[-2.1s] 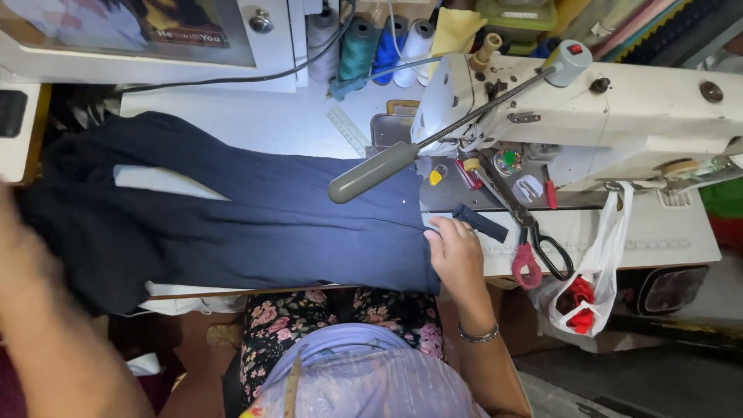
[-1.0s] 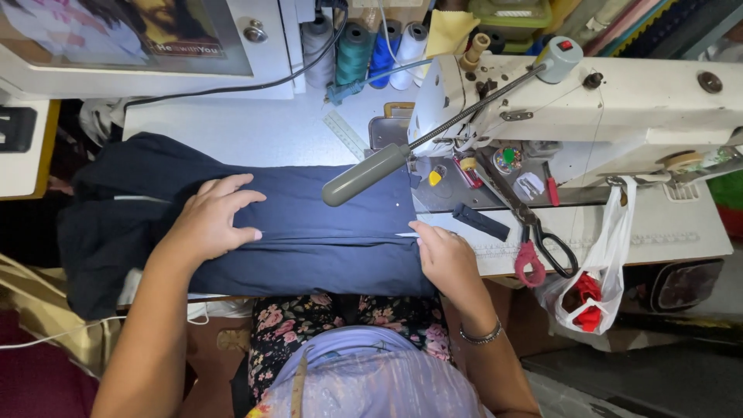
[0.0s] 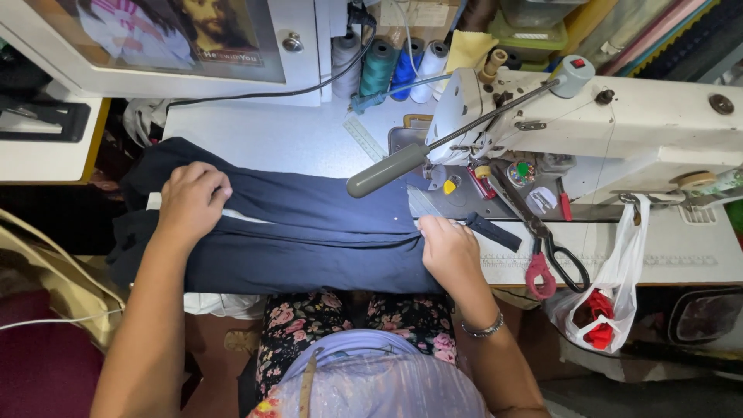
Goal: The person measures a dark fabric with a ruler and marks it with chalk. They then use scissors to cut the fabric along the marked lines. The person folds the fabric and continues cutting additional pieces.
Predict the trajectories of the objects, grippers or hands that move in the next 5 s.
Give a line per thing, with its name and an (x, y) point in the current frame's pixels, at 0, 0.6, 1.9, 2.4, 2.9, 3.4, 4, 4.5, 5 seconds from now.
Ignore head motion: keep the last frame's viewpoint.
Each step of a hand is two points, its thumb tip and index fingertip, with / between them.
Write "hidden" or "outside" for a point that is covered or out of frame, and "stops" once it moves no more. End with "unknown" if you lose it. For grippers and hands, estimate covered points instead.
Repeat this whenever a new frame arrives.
dark navy trousers: (267, 255) (256, 250) (258, 261) (247, 264) (236, 268) (234, 265) (249, 265) (244, 265) (239, 266)
left hand: (225, 192)/(225, 188) (345, 245)/(345, 225) (382, 209)/(380, 205) (361, 242)/(357, 248) (337, 262)/(338, 237) (342, 238)/(334, 232) (363, 243)/(358, 239) (367, 278)/(368, 249) (361, 285)/(372, 261)
right hand: (426, 231)/(421, 230) (420, 223)/(416, 211) (400, 252)/(409, 257) (379, 283)/(387, 260) (381, 282)/(382, 278) (383, 264)/(383, 258) (403, 256)/(403, 243) (555, 276)/(555, 257) (552, 292)/(561, 288)

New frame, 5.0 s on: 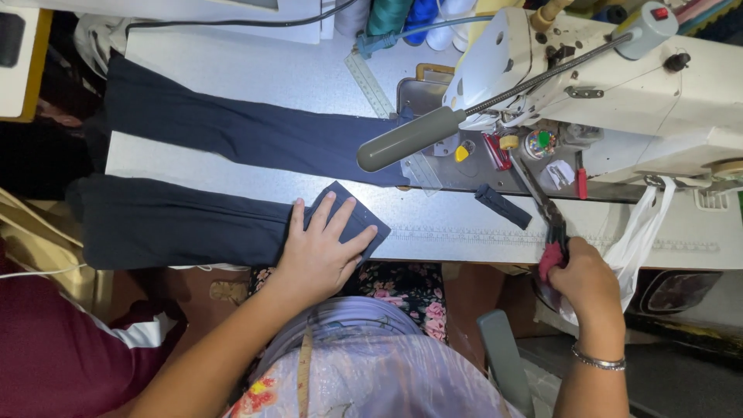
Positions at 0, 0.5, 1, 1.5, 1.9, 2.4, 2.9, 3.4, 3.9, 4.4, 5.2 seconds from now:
dark navy trousers: (221, 229) (219, 230) (219, 230) (216, 231) (210, 232) (211, 230) (210, 229) (210, 233) (210, 234) (210, 235) (198, 217)
large scissors with pink and black handles: (551, 217) (519, 283) (453, 303) (439, 294) (434, 290) (432, 289) (434, 288) (433, 284) (412, 268) (413, 270) (410, 263)
left hand: (359, 255)/(372, 230) (365, 247)/(362, 224) (369, 252)/(355, 215) (370, 256)/(352, 210) (369, 256)/(350, 209) (370, 258)/(346, 215) (371, 259)/(345, 214) (341, 233)/(338, 194) (345, 237)/(337, 189) (348, 238)/(337, 189) (338, 194)/(343, 201)
right hand: (557, 272)/(567, 267) (513, 339)/(540, 336) (476, 352)/(492, 341) (452, 342)/(475, 328) (443, 338)/(470, 321) (444, 337)/(475, 325) (443, 334)/(479, 326) (445, 330)/(480, 321) (428, 313)/(456, 302) stops

